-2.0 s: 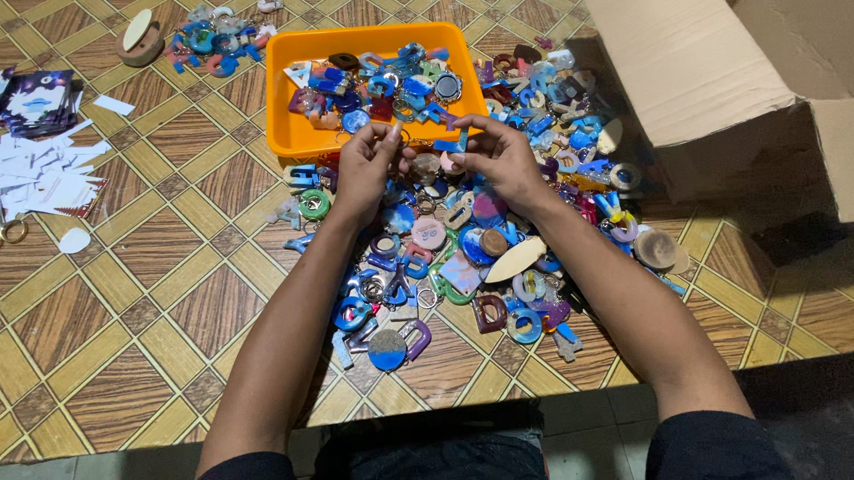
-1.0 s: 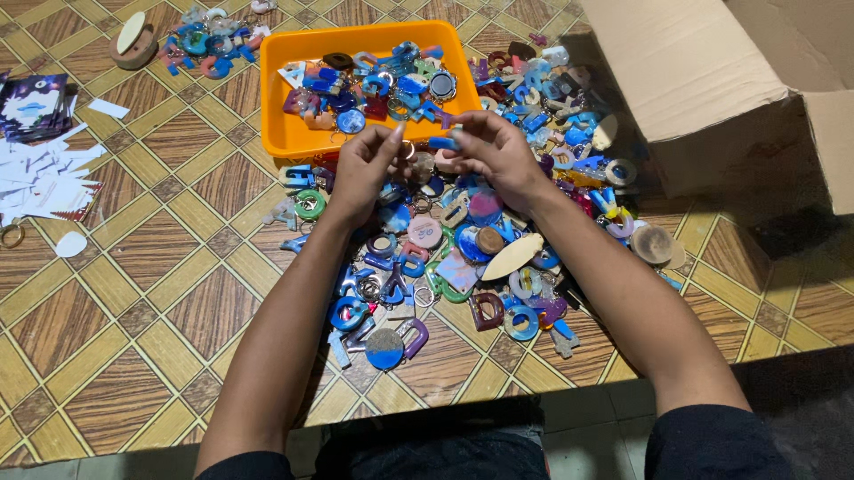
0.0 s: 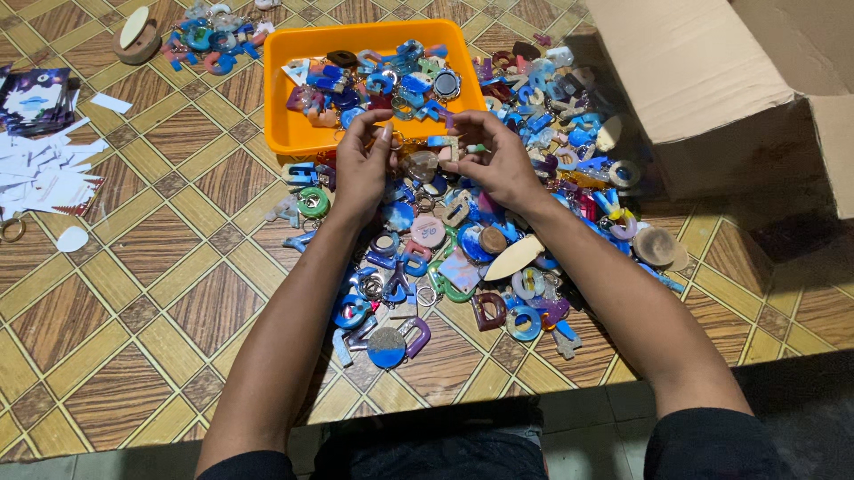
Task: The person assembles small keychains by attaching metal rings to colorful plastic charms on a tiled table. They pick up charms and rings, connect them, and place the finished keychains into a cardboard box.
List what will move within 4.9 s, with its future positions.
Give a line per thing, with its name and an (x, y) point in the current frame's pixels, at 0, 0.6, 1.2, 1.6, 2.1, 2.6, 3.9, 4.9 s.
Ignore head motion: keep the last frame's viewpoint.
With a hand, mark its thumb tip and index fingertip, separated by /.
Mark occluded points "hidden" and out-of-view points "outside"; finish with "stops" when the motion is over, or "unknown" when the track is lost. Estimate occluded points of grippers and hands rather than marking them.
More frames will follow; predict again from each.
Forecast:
left hand: (387, 128)/(391, 110) (385, 128)/(392, 112) (435, 166)/(445, 135) (435, 178)/(447, 144) (432, 176)/(445, 145) (440, 172)/(437, 148) (441, 172)/(436, 162) (423, 160)/(432, 148)
right hand: (446, 166)/(452, 113) (447, 162)/(455, 110) (445, 157)/(455, 111) (440, 169)/(447, 115) (439, 171)/(444, 112) (444, 155)/(445, 120) (460, 141)/(441, 123) (445, 164)/(438, 145)

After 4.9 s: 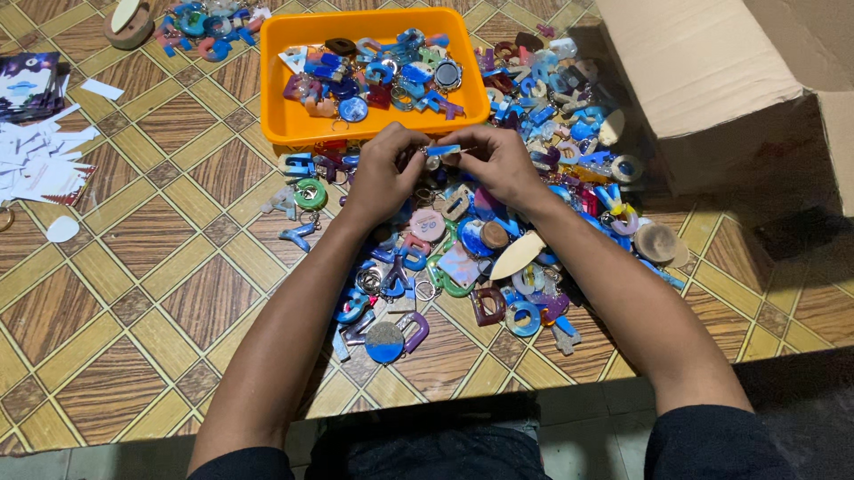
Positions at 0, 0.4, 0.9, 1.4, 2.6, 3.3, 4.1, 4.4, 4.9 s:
blue and cream letter keychain: (443, 151) (446, 148) (441, 144) (434, 159) (429, 154) (452, 148) (458, 136) stops
left hand: (423, 152)/(432, 139) (443, 171)/(442, 145) (426, 161)/(435, 140) (420, 167)/(431, 151) (418, 157)/(419, 147) (436, 169)/(436, 138) (436, 165)/(433, 157) (413, 129)/(419, 136) (413, 125)/(417, 126)
right hand: (445, 156)/(438, 137) (450, 155)/(442, 136) (450, 150)/(442, 120) (440, 164)/(433, 149) (445, 159)/(437, 148) (462, 148)/(448, 134) (465, 142)/(452, 124) stops

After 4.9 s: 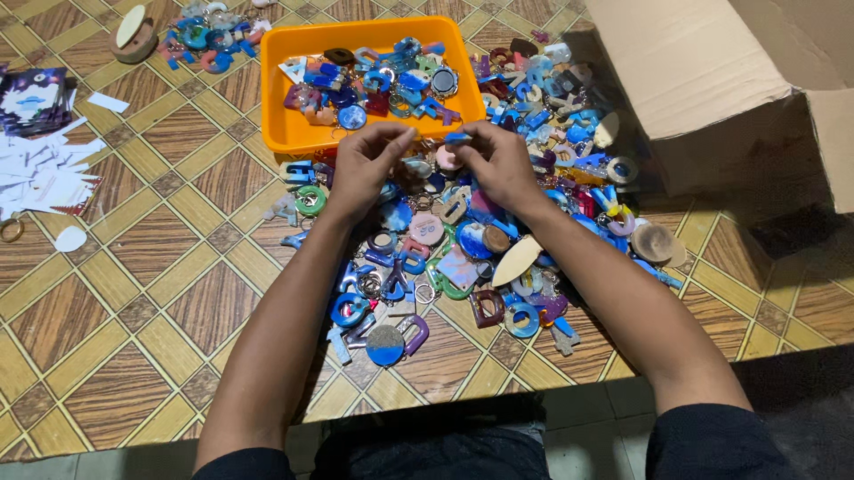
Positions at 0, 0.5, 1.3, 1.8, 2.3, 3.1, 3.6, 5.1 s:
blue and cream letter keychain: (455, 139) (454, 151) (471, 101) (383, 61) (354, 54) hidden hidden hidden
left hand: (411, 131)/(415, 132) (430, 158)/(432, 157) (439, 175)/(437, 172) (431, 170)/(427, 156) (428, 179)/(419, 161) (390, 151)/(404, 150) (403, 152)/(416, 142) (442, 170)/(417, 124)
right hand: (459, 146)/(448, 133) (452, 155)/(430, 134) (478, 99)/(470, 106) (380, 63)/(378, 67) (358, 75)/(353, 81) (431, 178)/(437, 159) (422, 174)/(432, 148) (432, 146)/(420, 140)

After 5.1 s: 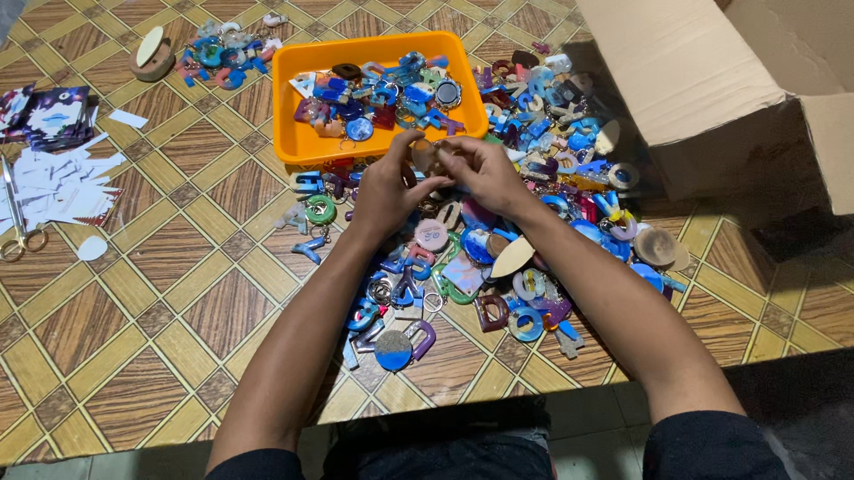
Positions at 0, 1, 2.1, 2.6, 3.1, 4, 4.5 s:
translucent brown resin charm: (427, 156) (437, 153) (443, 142) (431, 149) (428, 153) (430, 163) (431, 169)
left hand: (449, 180)/(424, 136) (430, 180)/(422, 118) (452, 180)/(425, 122) (425, 166)/(427, 121) (430, 160)/(438, 152) (433, 166)/(437, 152) (431, 170)/(433, 150)
right hand: (439, 157)/(427, 151) (437, 175)/(433, 128) (441, 161)/(442, 124) (437, 177)/(437, 132) (433, 176)/(437, 130) (435, 173)/(437, 140) (442, 168)/(437, 153)

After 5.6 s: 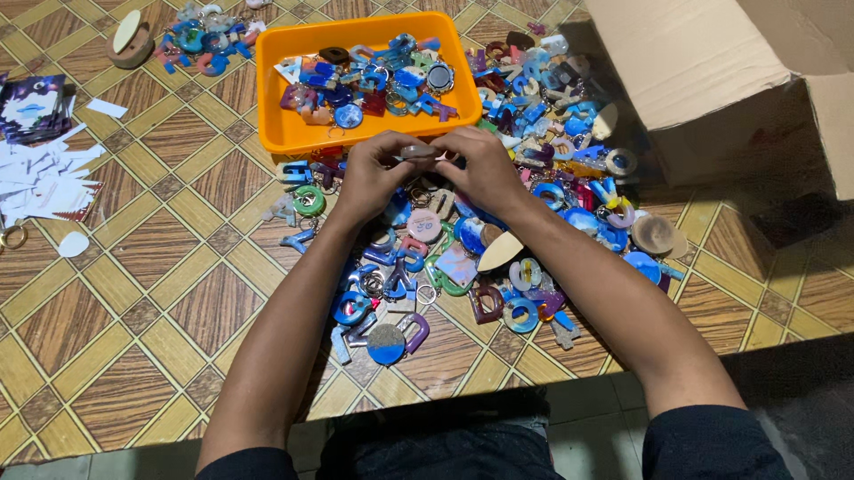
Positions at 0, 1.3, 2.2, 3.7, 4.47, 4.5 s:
translucent brown resin charm: (420, 152) (424, 154) (423, 154) (427, 153) outside outside
right hand: (436, 162)/(428, 148) (435, 154)/(424, 143) (435, 154)/(426, 144) (417, 167)/(420, 140) outside outside

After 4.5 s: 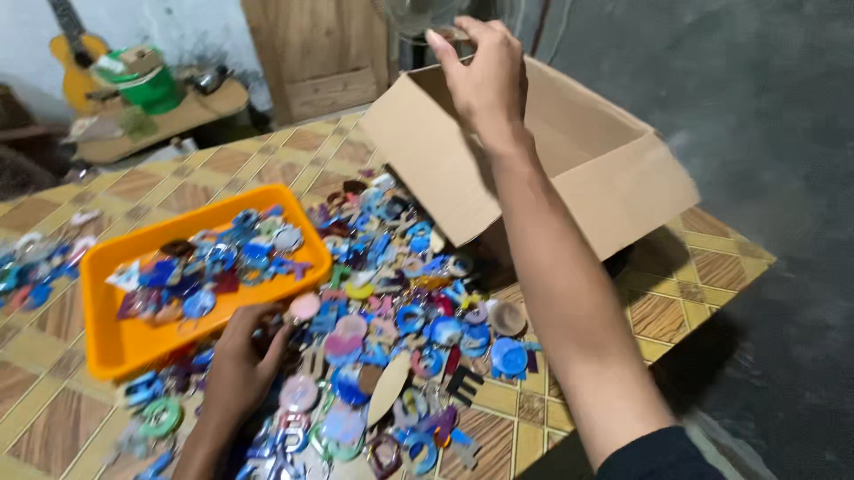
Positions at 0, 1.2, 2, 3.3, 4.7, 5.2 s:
left hand: (289, 329)/(283, 313) (287, 329)/(285, 314) (290, 332)/(289, 313) (247, 320)/(259, 306) (280, 330)/(270, 302) (265, 314)/(281, 336)
right hand: (434, 35)/(455, 21) (387, 97)/(405, 107) (299, 314)/(324, 290) (302, 354)/(285, 332) (287, 306)/(277, 303) (284, 314)/(274, 306)

